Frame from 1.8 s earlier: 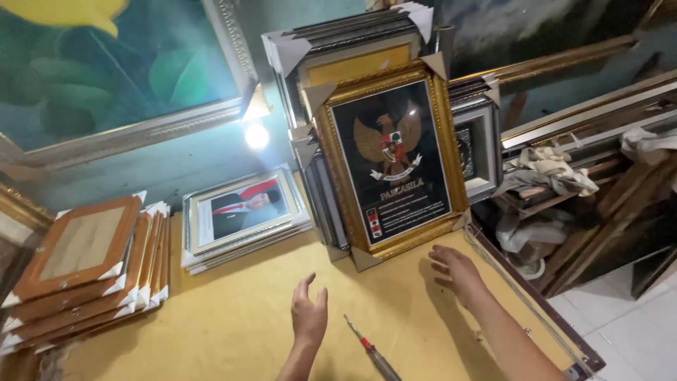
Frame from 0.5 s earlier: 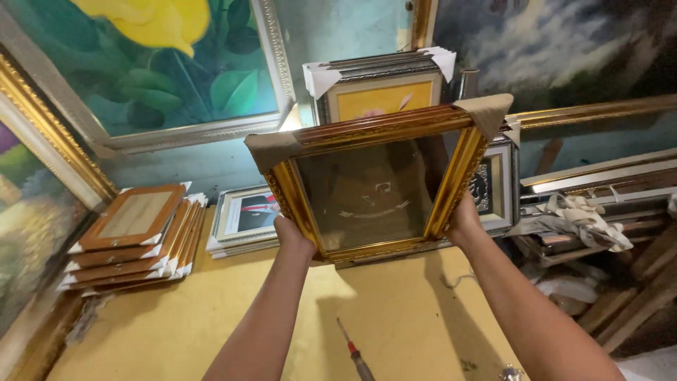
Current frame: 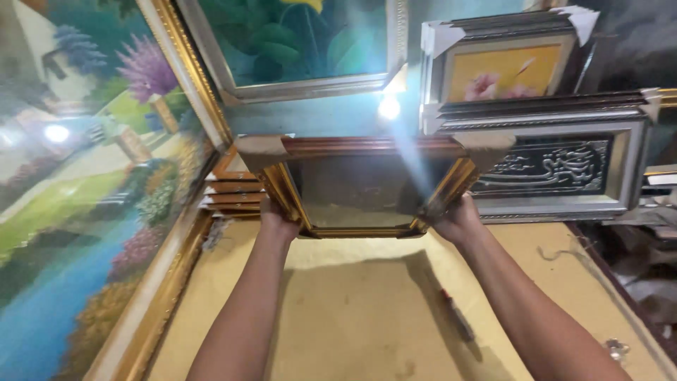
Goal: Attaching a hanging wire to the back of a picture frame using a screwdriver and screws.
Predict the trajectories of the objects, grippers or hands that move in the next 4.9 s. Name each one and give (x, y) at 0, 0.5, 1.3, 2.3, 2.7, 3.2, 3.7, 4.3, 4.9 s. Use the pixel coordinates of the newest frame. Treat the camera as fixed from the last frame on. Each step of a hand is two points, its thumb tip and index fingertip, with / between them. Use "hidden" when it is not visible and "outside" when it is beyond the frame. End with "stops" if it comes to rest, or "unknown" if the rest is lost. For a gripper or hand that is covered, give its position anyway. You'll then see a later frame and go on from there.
gold picture frame with hanging wire: (368, 188) (360, 276) (362, 290) stops
screwdriver with red collar: (452, 307) (450, 306) (448, 305) (463, 292) (458, 295) (458, 293) (451, 289) (449, 286) (444, 287)
left hand: (280, 188)/(293, 187) (283, 262)/(285, 268) (328, 283)/(310, 265) (426, 326)/(423, 307) (426, 328)/(429, 303) (426, 327)/(428, 304) (426, 327)/(427, 305) (423, 321)/(417, 316) (421, 314)/(415, 312)
right hand: (442, 182)/(429, 185) (409, 251)/(405, 256) (437, 283)/(443, 273) (467, 287)/(474, 278) (460, 289)/(467, 280) (453, 281)/(475, 291) (441, 279)/(453, 280) (431, 268)/(456, 259) (448, 286)/(442, 299)

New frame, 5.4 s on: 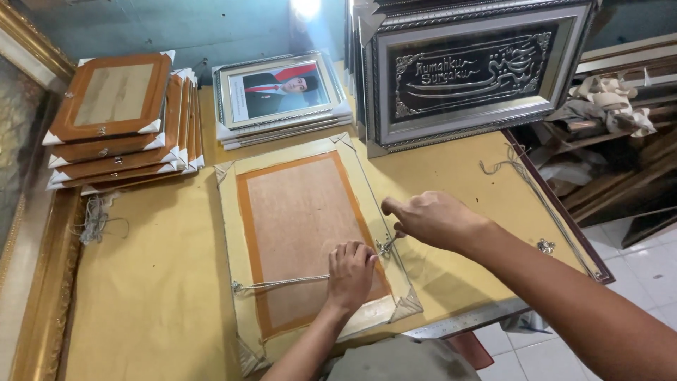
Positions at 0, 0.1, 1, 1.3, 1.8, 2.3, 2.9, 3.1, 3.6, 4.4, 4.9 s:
right hand: (399, 231)/(389, 207) (406, 235)/(399, 205) (405, 231)/(400, 237) (417, 228)/(415, 213) (417, 232)/(407, 221) (400, 230)/(391, 206) (388, 220)/(411, 215) (400, 222)/(395, 203) (414, 233)/(388, 206) (414, 239)/(383, 203) (419, 230)/(404, 219)

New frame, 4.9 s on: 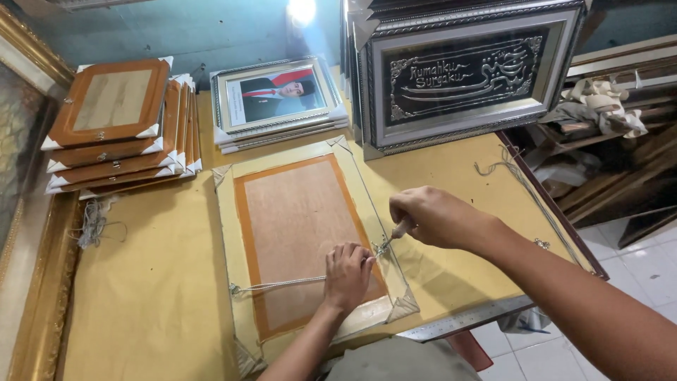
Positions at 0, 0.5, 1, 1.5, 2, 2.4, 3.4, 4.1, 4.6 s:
left hand: (376, 260)/(369, 260) (384, 271)/(381, 251) stops
right hand: (415, 228)/(400, 218) (400, 212)/(409, 207) (428, 227)/(370, 206) (414, 226)/(402, 222) (388, 209)/(416, 210) (415, 221)/(401, 239) (387, 239)/(384, 181) (387, 249)/(375, 176) (405, 227)/(400, 238)

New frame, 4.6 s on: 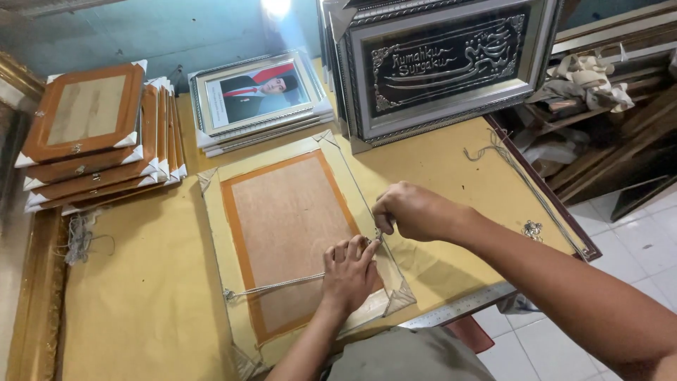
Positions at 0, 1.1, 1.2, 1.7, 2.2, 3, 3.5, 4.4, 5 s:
right hand: (395, 221)/(391, 232) (389, 223)/(386, 200) (380, 217)/(392, 198) (405, 235)/(361, 184) (397, 213)/(397, 210) (407, 215)/(399, 224) (382, 215)/(395, 206) (382, 211)/(382, 192) (390, 221)/(392, 209)

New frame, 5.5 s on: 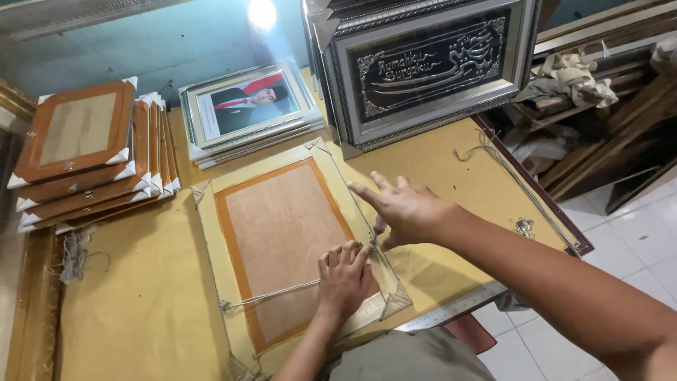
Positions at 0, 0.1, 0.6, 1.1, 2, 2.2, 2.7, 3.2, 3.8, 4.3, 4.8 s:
screwdriver with red collar: (380, 225) (379, 225) (381, 225) (383, 223) (379, 223) (382, 219) (380, 223) (380, 225) (381, 227) (405, 202) (402, 231)
right hand: (384, 252)/(349, 186) (355, 227)/(381, 197) (404, 211)/(381, 236) (384, 228)/(379, 207) (397, 214)/(383, 234) (386, 249)/(355, 183) (403, 213)/(384, 233) (369, 227)/(371, 215) (378, 232)/(387, 209) (423, 211)/(430, 206) (406, 247)/(410, 241)

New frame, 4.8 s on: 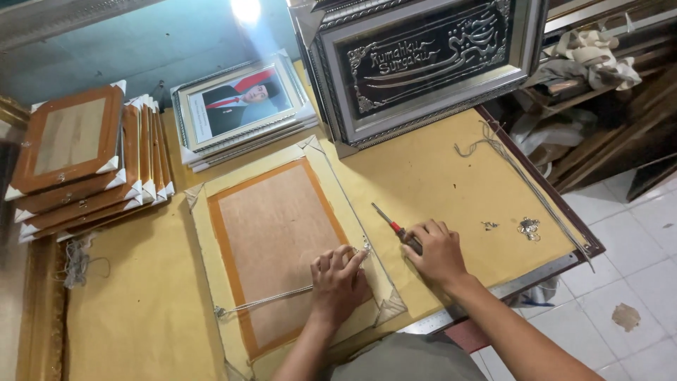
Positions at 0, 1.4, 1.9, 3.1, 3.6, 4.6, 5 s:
screwdriver with red collar: (400, 231) (394, 239) (397, 237) (212, 289) (203, 289) (210, 287) (200, 297)
left hand: (358, 270)/(365, 254) (362, 254)/(356, 242) (310, 253)/(295, 240) (245, 325)/(223, 309) (239, 326)/(220, 312) stops
right hand: (403, 249)/(407, 242) (510, 212)/(505, 211) (406, 268)/(404, 232) (200, 291)/(202, 277) (181, 293)/(191, 278) (182, 291)/(223, 268) (182, 316)/(192, 302)

